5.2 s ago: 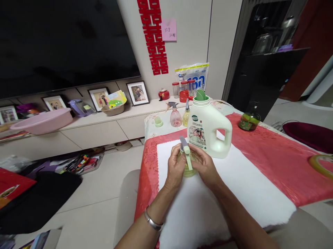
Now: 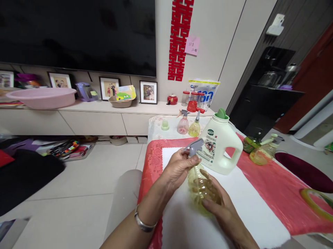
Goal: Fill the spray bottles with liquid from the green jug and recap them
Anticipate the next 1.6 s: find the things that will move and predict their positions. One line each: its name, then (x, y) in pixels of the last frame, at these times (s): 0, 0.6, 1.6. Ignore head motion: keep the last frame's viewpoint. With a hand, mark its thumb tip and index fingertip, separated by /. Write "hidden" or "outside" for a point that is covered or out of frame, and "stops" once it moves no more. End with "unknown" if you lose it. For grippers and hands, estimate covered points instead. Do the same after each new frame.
ribbed yellow spray bottle body: (203, 189) (239, 196) (198, 164)
grey and green spray head with tube: (195, 147) (175, 143) (173, 149)
left hand: (203, 156)/(197, 152) (177, 144)/(172, 147) (204, 178)/(192, 155)
right hand: (204, 199)/(201, 172) (230, 204)/(242, 180) (236, 163)/(245, 153)

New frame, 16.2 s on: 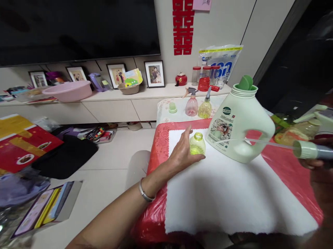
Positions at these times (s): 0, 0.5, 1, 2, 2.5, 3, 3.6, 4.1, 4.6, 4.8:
ribbed yellow spray bottle body: (197, 145) (212, 159) (223, 164) (220, 162) (211, 160) (212, 165) (210, 165) (210, 164) (211, 165) (211, 167)
grey and green spray head with tube: hidden hidden (263, 151) (237, 145) (228, 145) (221, 148) (217, 145) (217, 145) (219, 150) (217, 152)
left hand: (204, 158)/(193, 127) (219, 173)/(216, 146) (227, 176)/(226, 150) (230, 157)/(231, 152) (224, 159)/(217, 146) (213, 152)/(209, 143) (208, 150)/(207, 145) (208, 150)/(209, 146) (206, 148)/(213, 149) (208, 151)/(209, 147)

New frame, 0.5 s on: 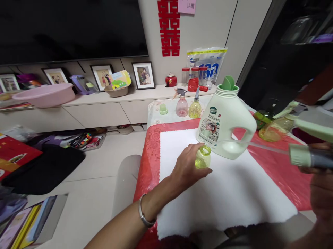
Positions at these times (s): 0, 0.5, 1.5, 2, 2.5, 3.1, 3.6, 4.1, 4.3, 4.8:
ribbed yellow spray bottle body: (202, 158) (213, 163) (209, 160) (201, 160) (202, 164) (200, 164) (200, 164) (201, 164) stops
grey and green spray head with tube: hidden (246, 148) (224, 144) (215, 144) (209, 147) (205, 144) (205, 145) (208, 149) (205, 151) (203, 151)
left hand: (209, 172)/(205, 146) (216, 174)/(215, 149) (218, 156)/(219, 150) (212, 157)/(206, 146) (202, 152)/(198, 143) (197, 150)/(197, 145) (197, 150)/(198, 146) (194, 148)/(203, 148) (197, 152)/(198, 146) (195, 150)/(193, 143)

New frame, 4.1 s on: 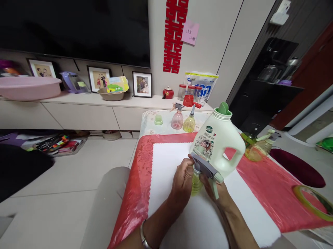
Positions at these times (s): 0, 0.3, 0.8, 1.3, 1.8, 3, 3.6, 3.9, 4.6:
ribbed yellow spray bottle body: (196, 182) (196, 184) (197, 183) (193, 186) (252, 194) (270, 167) stops
grey and green spray head with tube: (204, 167) (202, 169) (201, 169) (194, 165) (294, 174) (285, 153) stops
left hand: (192, 165)/(198, 165) (195, 169)/(194, 163) (193, 167)/(190, 160) (192, 165)/(186, 159) (187, 166)/(184, 160) (189, 171)/(191, 165) (191, 176)/(193, 169) (192, 175)/(194, 169) (187, 172)/(185, 161)
right hand: (198, 173)/(192, 160) (197, 176)/(196, 160) (199, 172)/(194, 162) (193, 173)/(190, 164) (274, 183)/(273, 171) unknown

